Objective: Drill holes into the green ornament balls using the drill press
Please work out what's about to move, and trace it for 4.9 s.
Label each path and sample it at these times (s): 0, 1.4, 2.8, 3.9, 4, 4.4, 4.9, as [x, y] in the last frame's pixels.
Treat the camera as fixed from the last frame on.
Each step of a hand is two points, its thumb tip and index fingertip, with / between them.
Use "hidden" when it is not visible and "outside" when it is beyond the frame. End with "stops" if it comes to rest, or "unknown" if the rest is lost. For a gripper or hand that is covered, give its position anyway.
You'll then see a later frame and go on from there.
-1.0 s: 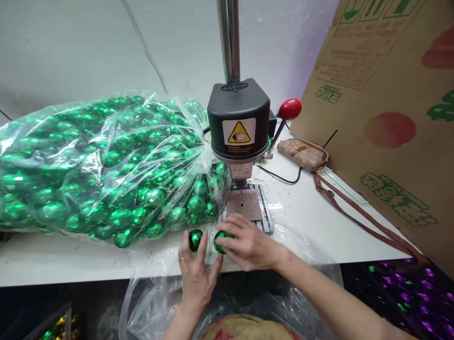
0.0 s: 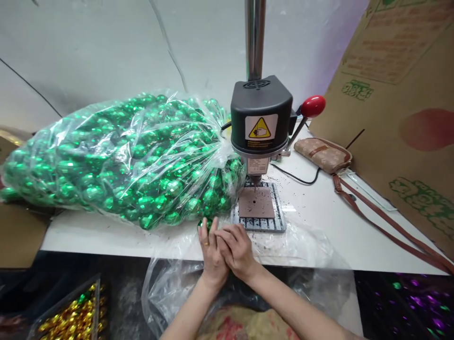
clear plastic bag of green balls: [131, 162] [117, 156] [137, 157] [128, 157] [125, 159] [124, 160] [129, 160]
green ornament ball: [204, 227] [183, 230] [196, 209] [188, 224] stops
left hand: [224, 241]/[225, 225] [174, 186]/[152, 175] [211, 218]/[209, 204] [219, 185]/[221, 182] [215, 188]/[217, 183] [215, 192]/[220, 185] [229, 213]/[234, 205]
right hand: [222, 240]/[214, 232] [179, 202]/[186, 183] [263, 200]/[257, 198] unknown

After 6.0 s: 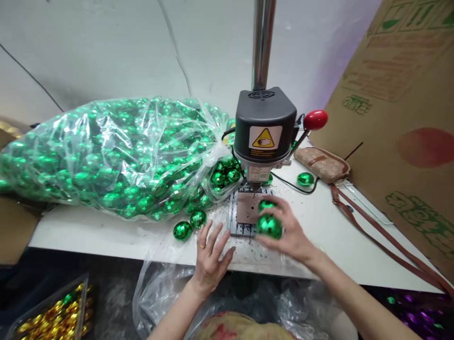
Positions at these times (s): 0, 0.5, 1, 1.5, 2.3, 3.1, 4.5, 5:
green ornament ball: [305, 179] [305, 179] [305, 179] [305, 179] [305, 179] [305, 179] [300, 222] [271, 246]
green ornament ball: [269, 227] [206, 231] [202, 234] [202, 234] [202, 234] [202, 234] [187, 248] [186, 251]
green ornament ball: hidden hidden hidden [277, 176] [211, 235] [205, 237] stops
green ornament ball: hidden hidden hidden [289, 173] [223, 217] [218, 223] stops
green ornament ball: [267, 208] [212, 214] [207, 213] stops
left hand: [226, 245]/[229, 232] [202, 235]/[195, 217] [211, 233]/[205, 215] [213, 234]/[207, 217] [208, 239]/[202, 222] [203, 244]/[194, 224] [193, 252]/[186, 240] [192, 260]/[186, 248]
right hand: [256, 233]/[259, 212] [207, 250]/[205, 224] [269, 169]/[271, 160] [273, 181]/[281, 176] [220, 245]/[208, 222] [230, 238]/[220, 229] [292, 229]/[301, 205] [264, 255]/[271, 235]

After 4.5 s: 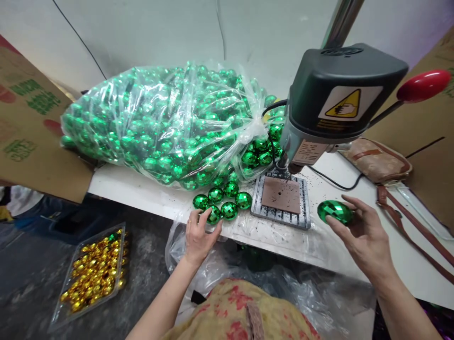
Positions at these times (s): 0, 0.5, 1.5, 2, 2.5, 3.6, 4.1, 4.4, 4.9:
drill press lever with red knob: [423, 87] [423, 87] [423, 87] [423, 87] [423, 87] [423, 87] [423, 87] [428, 82] [435, 98]
green ornament ball: [335, 212] [296, 230] [270, 234] [263, 235] [271, 229] [275, 184] [281, 186] stops
left hand: [217, 220]/[211, 208] [215, 227]/[212, 215] [216, 223]/[213, 210] [216, 225]/[211, 213] [279, 237]/[274, 217] [281, 185]/[270, 175] [286, 190]/[280, 175] [289, 194]/[281, 179] [288, 194]/[281, 178]
right hand: [327, 217]/[341, 196] [288, 236]/[299, 219] [265, 242]/[275, 224] [258, 242]/[269, 229] [275, 243]/[277, 227] [410, 133]/[420, 129] [421, 109]/[436, 101] outside/[420, 70] outside/[433, 105]

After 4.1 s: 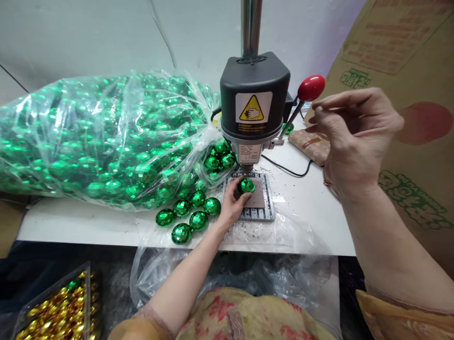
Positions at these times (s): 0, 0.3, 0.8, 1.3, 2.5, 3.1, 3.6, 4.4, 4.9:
drill press lever with red knob: [311, 88] [312, 89] [310, 103] [304, 155] [303, 162] [311, 130] [313, 129] [315, 128] [325, 126]
green ornament ball: [245, 187] [246, 188] [246, 189] [247, 188] [246, 188] [242, 267] hidden hidden hidden
green ornament ball: [182, 233] [182, 233] [182, 233] [182, 233] [182, 233] [182, 233] [175, 234] [236, 190] [240, 188]
left hand: [250, 190]/[243, 176] [253, 194]/[245, 180] [252, 194]/[244, 179] [252, 194]/[245, 180] [253, 194]/[244, 180] [250, 285]/[250, 269] [182, 238]/[179, 227] [240, 191]/[231, 181] [248, 192]/[238, 178]
right hand: [317, 110]/[324, 103] [326, 48]/[304, 79] [300, 44]/[316, 108] [298, 131]/[302, 173] [292, 141]/[303, 177] [303, 85]/[309, 141] unknown

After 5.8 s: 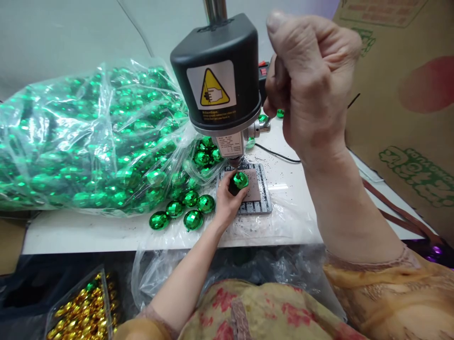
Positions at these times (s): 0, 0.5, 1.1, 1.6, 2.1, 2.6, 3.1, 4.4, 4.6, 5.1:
drill press lever with red knob: [299, 68] [294, 141] [290, 156] [288, 164] [292, 145] [295, 112] [294, 109] [307, 107] [305, 105] [295, 148]
green ornament ball: [240, 181] [238, 181] [236, 182] [236, 181] [236, 182] [242, 265] hidden hidden hidden hidden
green ornament ball: [194, 219] [194, 219] [194, 219] [194, 219] [194, 219] [194, 219] [193, 223] [239, 181] stops
left hand: [248, 186]/[238, 171] [248, 187]/[238, 172] [247, 187]/[237, 172] [247, 187]/[237, 172] [246, 186]/[237, 172] [261, 283]/[257, 263] [198, 225]/[190, 214] [245, 186]/[234, 172] stops
right hand: [269, 12]/[288, 80] [271, 107]/[286, 156] [269, 139]/[290, 170] [265, 155]/[293, 178] [269, 123]/[286, 162] [274, 70]/[289, 127] [276, 71]/[285, 130] [268, 55]/[294, 127] [266, 69]/[294, 131] [272, 123]/[290, 165]

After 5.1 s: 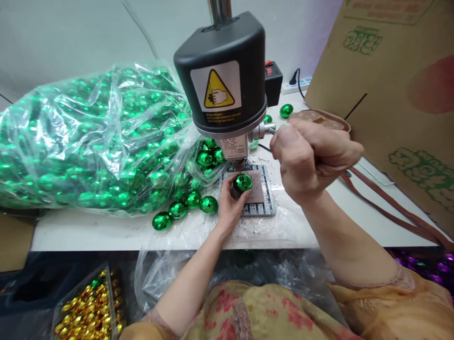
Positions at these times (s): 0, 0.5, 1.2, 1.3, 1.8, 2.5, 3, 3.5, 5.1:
drill press lever with red knob: [304, 151] [300, 161] [308, 109] [308, 103] [310, 108] [313, 106] [317, 104] [309, 133] hidden
green ornament ball: [243, 183] [241, 183] [240, 193] [245, 220] hidden hidden hidden hidden hidden
green ornament ball: [209, 205] [209, 205] [209, 205] [209, 205] [209, 205] [229, 185] [238, 180] [242, 183] [307, 297]
left hand: [251, 188]/[239, 174] [251, 188]/[239, 174] [250, 198]/[237, 185] [257, 227]/[245, 211] [226, 238]/[225, 227] [228, 185]/[220, 177] [241, 184]/[231, 171] [249, 188]/[240, 174] [306, 301]/[304, 280]
right hand: [279, 125]/[297, 168] [275, 146]/[296, 176] [275, 70]/[291, 134] [271, 60]/[295, 127] [284, 64]/[303, 127] [284, 56]/[303, 129] unknown

